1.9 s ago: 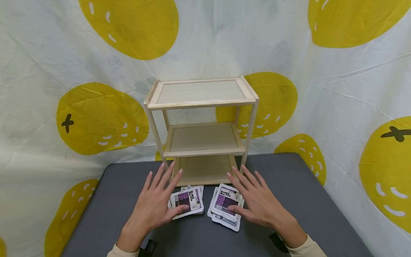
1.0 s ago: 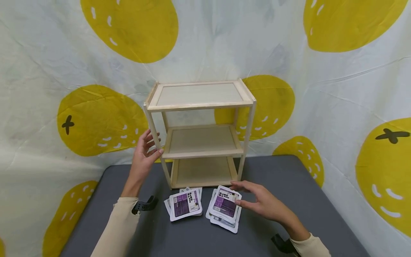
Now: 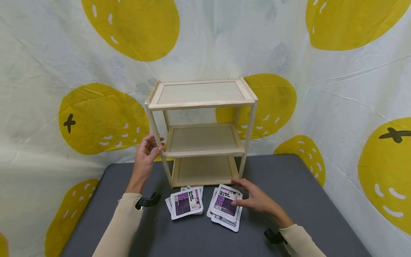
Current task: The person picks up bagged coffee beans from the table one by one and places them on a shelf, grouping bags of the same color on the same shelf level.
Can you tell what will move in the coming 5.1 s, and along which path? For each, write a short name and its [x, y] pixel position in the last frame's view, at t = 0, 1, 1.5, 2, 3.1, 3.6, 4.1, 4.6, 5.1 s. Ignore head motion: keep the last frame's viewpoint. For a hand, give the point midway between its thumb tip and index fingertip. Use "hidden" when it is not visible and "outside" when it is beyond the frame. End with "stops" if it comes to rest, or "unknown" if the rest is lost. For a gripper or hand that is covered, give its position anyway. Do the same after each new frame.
purple and white coffee bags: [226, 202] [226, 201] [227, 198] [227, 198] [224, 198] [222, 194] [222, 186] [225, 178] [226, 166]
right hand: [235, 192] [235, 197] [233, 193] [233, 195] [232, 193] [231, 188] [232, 180] [235, 172] [239, 160]

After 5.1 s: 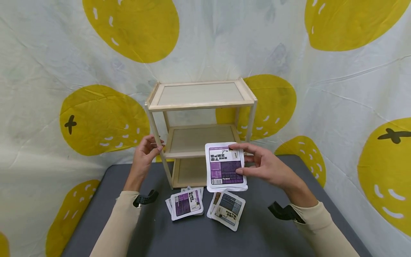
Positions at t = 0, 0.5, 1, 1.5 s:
purple and white coffee bags: [225, 166] [226, 144] [226, 123] [228, 103]
right hand: [238, 160] [239, 138] [240, 117] [243, 97]

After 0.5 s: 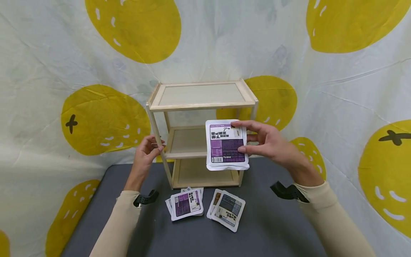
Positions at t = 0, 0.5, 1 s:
purple and white coffee bags: [227, 144] [227, 124] [229, 103]
right hand: [240, 139] [241, 118] [244, 98]

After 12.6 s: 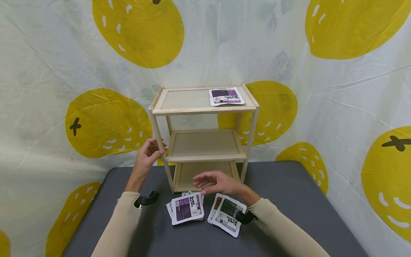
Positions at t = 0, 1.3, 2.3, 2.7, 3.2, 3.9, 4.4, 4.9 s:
purple and white coffee bags: [187, 208] [188, 208] [183, 212] [186, 211] [190, 209] [193, 208] [192, 205] [194, 201]
right hand: [201, 188] [191, 199] [190, 210] [192, 209] [195, 206] [196, 207] [198, 206] [201, 201]

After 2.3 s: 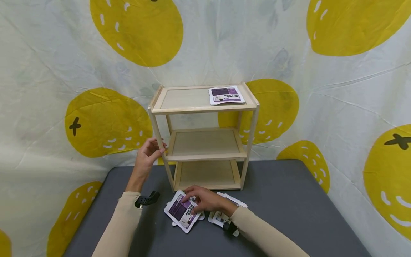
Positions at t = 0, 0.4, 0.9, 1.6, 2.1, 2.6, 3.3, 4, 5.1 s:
purple and white coffee bags: [183, 211] [187, 210] [191, 209] [193, 207] [192, 205] [194, 200] [193, 191] [195, 174] [193, 148]
right hand: [190, 209] [193, 209] [195, 206] [197, 206] [198, 206] [202, 200] [202, 193] [206, 176] [206, 150]

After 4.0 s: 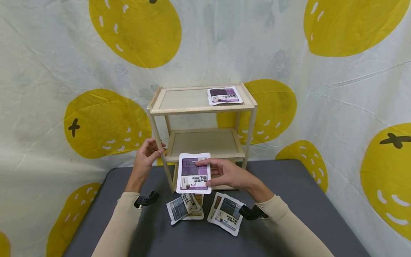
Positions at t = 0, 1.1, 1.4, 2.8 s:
purple and white coffee bags: [194, 173] [191, 148] [191, 141] [186, 109]
right hand: [204, 176] [204, 150] [204, 144] [199, 112]

